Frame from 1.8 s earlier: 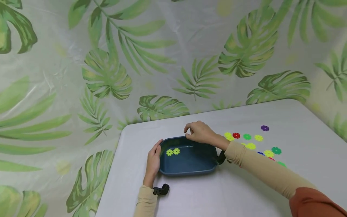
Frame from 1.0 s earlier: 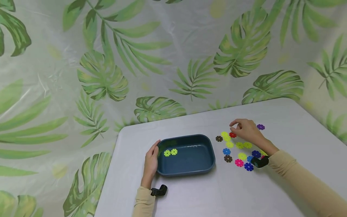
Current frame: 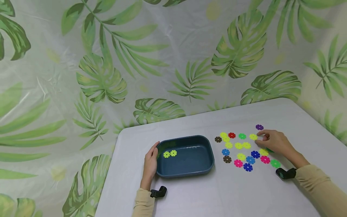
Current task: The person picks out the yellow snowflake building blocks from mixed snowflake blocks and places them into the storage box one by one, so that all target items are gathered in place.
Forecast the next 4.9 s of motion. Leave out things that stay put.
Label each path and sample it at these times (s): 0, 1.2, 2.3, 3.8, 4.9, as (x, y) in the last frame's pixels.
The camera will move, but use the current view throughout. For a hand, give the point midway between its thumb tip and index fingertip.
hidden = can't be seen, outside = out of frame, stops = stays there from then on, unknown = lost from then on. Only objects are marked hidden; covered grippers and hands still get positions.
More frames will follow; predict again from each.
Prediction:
yellow snowflake block: (253, 137) (252, 137) (240, 133) (192, 137) (178, 147)
right hand: (257, 139) (257, 139) (245, 134) (198, 136) (182, 146)

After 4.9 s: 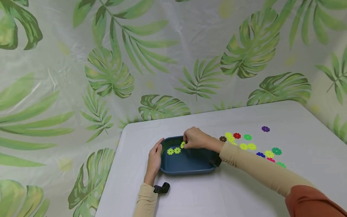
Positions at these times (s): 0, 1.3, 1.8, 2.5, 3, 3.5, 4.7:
right hand: (187, 144) (189, 150) (188, 147) (224, 128) (252, 136) (256, 146) (256, 149)

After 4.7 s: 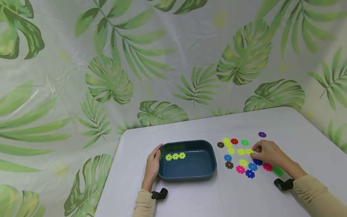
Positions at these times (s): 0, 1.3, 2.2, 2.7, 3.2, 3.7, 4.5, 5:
yellow snowflake block: (249, 152) (226, 140) (208, 140) (200, 142) (192, 145) (188, 146) (189, 148) (189, 151)
right hand: (253, 153) (229, 141) (213, 140) (205, 142) (197, 144) (193, 146) (192, 148) (192, 151)

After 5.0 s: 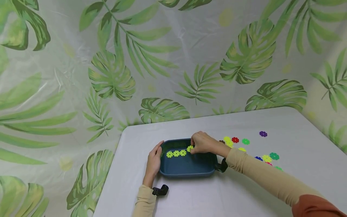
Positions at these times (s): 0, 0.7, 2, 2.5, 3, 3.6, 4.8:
right hand: (193, 149) (195, 153) (195, 152) (199, 139) (217, 133) (234, 132) (232, 139)

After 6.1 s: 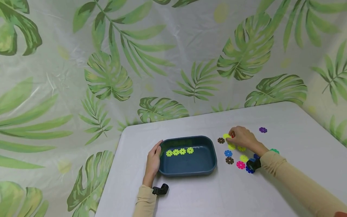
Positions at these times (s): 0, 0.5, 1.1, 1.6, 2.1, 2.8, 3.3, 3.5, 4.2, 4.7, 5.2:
yellow snowflake block: (226, 136) (226, 136) (226, 136) (225, 136) (225, 137) (223, 132) (215, 130) (212, 130) (203, 135) (198, 140) (197, 145)
right hand: (230, 137) (229, 137) (228, 137) (228, 138) (229, 138) (226, 133) (219, 132) (216, 132) (207, 136) (202, 142) (201, 147)

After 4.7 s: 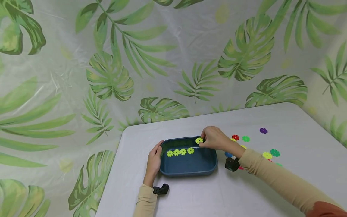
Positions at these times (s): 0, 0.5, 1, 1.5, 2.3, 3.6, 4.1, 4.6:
yellow snowflake block: (199, 140) (197, 145) (197, 149) stops
right hand: (203, 142) (201, 147) (202, 151) (201, 151) (200, 149) (244, 147) stops

